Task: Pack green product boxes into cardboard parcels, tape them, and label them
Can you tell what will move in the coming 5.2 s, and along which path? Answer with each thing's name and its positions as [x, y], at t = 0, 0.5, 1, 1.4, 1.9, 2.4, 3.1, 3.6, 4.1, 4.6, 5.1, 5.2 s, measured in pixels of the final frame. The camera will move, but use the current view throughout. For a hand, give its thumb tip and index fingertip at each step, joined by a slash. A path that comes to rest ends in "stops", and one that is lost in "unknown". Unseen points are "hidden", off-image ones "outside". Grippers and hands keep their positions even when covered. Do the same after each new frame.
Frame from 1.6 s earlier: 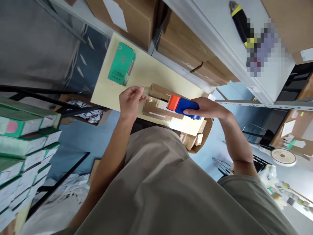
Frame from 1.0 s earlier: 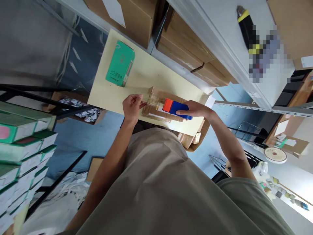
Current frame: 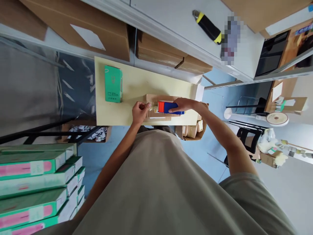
orange and blue tape dispenser: [182, 107] [194, 108] [188, 106] [182, 106] [186, 110] stops
narrow brown cardboard parcel: [159, 108] [159, 108] [163, 108] [157, 107] [153, 106] [154, 106] [152, 105] [156, 99] [156, 104] [151, 106] [154, 105] [154, 105]
left hand: [150, 104]/[145, 106] [146, 103]/[142, 105] [148, 100]/[143, 105] [140, 103]/[138, 103] [135, 102]/[134, 104] [140, 103]/[137, 107] [128, 106]/[131, 101] [136, 103]/[132, 99] [144, 108]/[144, 98] [140, 121]/[140, 115] [132, 109]/[120, 96] [126, 108]/[114, 97]

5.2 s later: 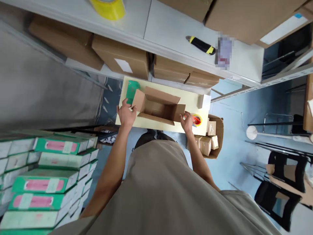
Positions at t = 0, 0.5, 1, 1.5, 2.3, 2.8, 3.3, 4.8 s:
narrow brown cardboard parcel: [159, 107] [139, 119] outside outside outside outside outside outside
left hand: [136, 108]/[130, 99] [114, 137]/[108, 132] outside outside unknown
right hand: [181, 114]/[182, 114] [164, 110]/[167, 113] outside/[35, 165] outside outside outside outside outside

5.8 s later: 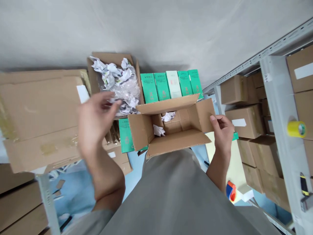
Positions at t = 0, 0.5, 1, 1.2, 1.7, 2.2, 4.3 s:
narrow brown cardboard parcel: [172, 125] [174, 124] [178, 126] [193, 129] [252, 165] [262, 178] [262, 179]
green product box: [235, 136] [235, 136] [235, 136] [235, 136] [235, 136] [235, 136] [259, 157]
crumpled white paper wad: [158, 131] [162, 131] [166, 129] [179, 128] [235, 156] [248, 168] hidden
crumpled white paper wad: [168, 117] [171, 118] [179, 120] [191, 122] [243, 151] [254, 172] hidden
crumpled white paper wad: hidden [180, 125] [167, 119] [182, 119] [229, 149] [253, 165] hidden
left hand: [117, 101]/[109, 92] [161, 134]/[159, 113] [146, 126]/[136, 110] [163, 121]/[155, 102] [246, 156]/[242, 143] [247, 156]/[243, 149] [253, 164]/[250, 151]
right hand: [212, 116]/[211, 121] [212, 117]/[211, 123] [214, 128]/[210, 133] [218, 140]/[211, 144] [248, 173]/[240, 173] [264, 196]/[257, 197] [227, 157]/[227, 155]

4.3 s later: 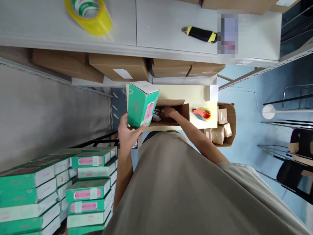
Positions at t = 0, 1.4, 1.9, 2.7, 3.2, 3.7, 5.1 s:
narrow brown cardboard parcel: [171, 114] [171, 114] [171, 114] [171, 114] [170, 113] [123, 170] outside
green product box: [142, 104] [144, 106] [161, 116] [168, 113] [165, 112] [138, 145] outside
left hand: [147, 123]/[133, 113] [148, 124]/[134, 113] [150, 126]/[150, 112] [157, 118]/[161, 109] [144, 116]/[144, 116] [109, 164]/[110, 162] unknown
right hand: [159, 116]/[160, 112] [159, 112]/[158, 112] [179, 119]/[179, 107] [182, 115]/[177, 108] [187, 115]/[188, 116] [172, 124]/[175, 124] outside

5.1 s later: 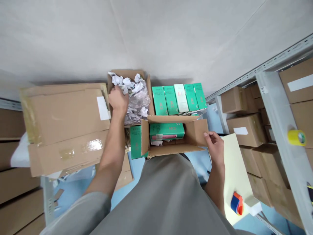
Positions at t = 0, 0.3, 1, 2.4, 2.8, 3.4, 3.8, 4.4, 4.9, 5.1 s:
narrow brown cardboard parcel: [174, 134] [173, 136] [173, 137] [177, 136] [192, 141] [259, 172] [265, 184] [255, 178] [250, 176] [250, 177]
green product box: [167, 132] [167, 131] [167, 132] [169, 135] [179, 136] [236, 162] [248, 176] [247, 174] hidden hidden
crumpled white paper wad: hidden [124, 92] [163, 127] [162, 126] [174, 129] [238, 156] [249, 169] [248, 170] hidden hidden
crumpled white paper wad: hidden hidden hidden [180, 128] [194, 133] [251, 171] [259, 185] hidden hidden hidden
right hand: [204, 133]/[205, 136] [204, 132]/[205, 136] [203, 133]/[204, 137] [204, 132]/[204, 136] [215, 141]/[213, 144] [259, 187]/[252, 187] [267, 200]/[260, 199] [245, 186]/[244, 183] [245, 186]/[248, 182] [247, 184]/[244, 182]

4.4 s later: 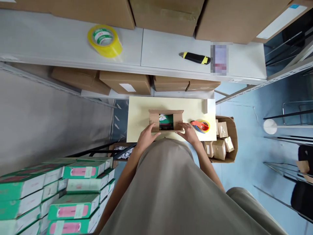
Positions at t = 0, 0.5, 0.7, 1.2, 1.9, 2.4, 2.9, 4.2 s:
orange and blue tape dispenser: [200, 126] [200, 126] [200, 126] [200, 126] [201, 126] [198, 120] [169, 125] [166, 127]
narrow brown cardboard parcel: [166, 121] [166, 122] [166, 123] [167, 127] [168, 127] [169, 127] [167, 129] [164, 130]
left hand: [159, 132]/[155, 121] [152, 122]/[153, 117] [151, 121]/[152, 121] [153, 126]/[151, 125] [154, 125]/[154, 121] [156, 128]/[159, 127] [157, 129]/[159, 127] [154, 124]/[154, 127]
right hand: [176, 130]/[176, 125] [181, 124]/[180, 116] [179, 123]/[179, 121] [181, 125]/[181, 124] [197, 131]/[200, 127] [196, 122]/[197, 124] [168, 130]/[176, 126] [165, 132]/[172, 130]

